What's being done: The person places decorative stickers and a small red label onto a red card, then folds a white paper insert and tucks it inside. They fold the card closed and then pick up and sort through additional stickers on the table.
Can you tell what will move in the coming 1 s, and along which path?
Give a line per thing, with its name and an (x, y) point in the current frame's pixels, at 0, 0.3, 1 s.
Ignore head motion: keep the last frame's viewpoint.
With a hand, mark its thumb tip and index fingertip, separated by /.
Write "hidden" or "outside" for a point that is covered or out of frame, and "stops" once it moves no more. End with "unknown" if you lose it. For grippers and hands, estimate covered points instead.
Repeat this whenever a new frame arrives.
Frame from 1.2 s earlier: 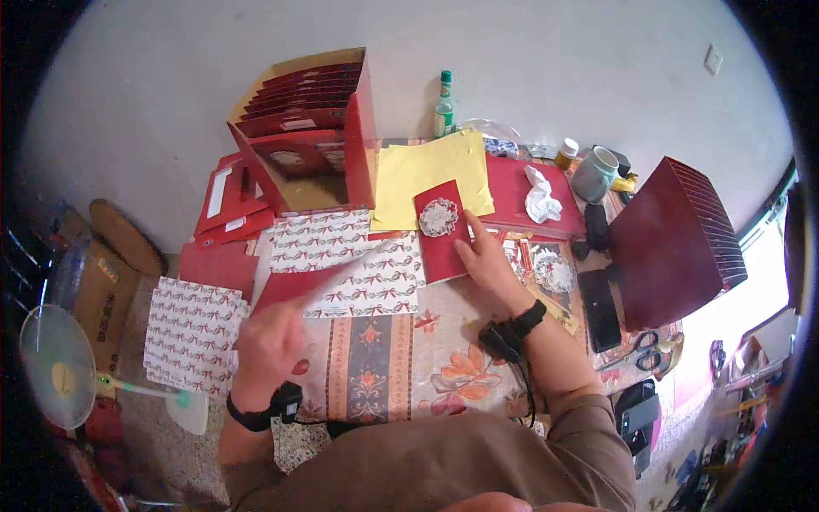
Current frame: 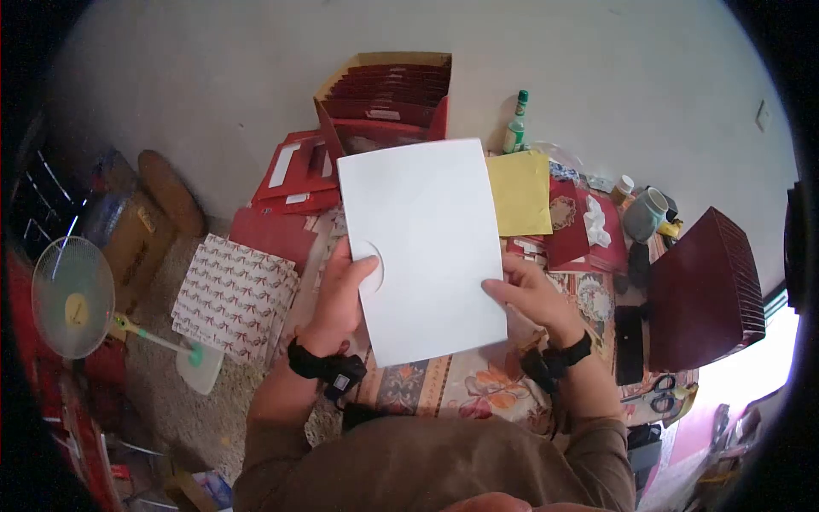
foldable red card sheet with white inside: (424, 250) (430, 264) (397, 288)
left hand: (373, 260)/(374, 229) (362, 327)/(367, 284) (379, 322)/(384, 304)
right hand: (490, 279)/(480, 265) (473, 287)/(462, 278) (437, 348)/(422, 325)

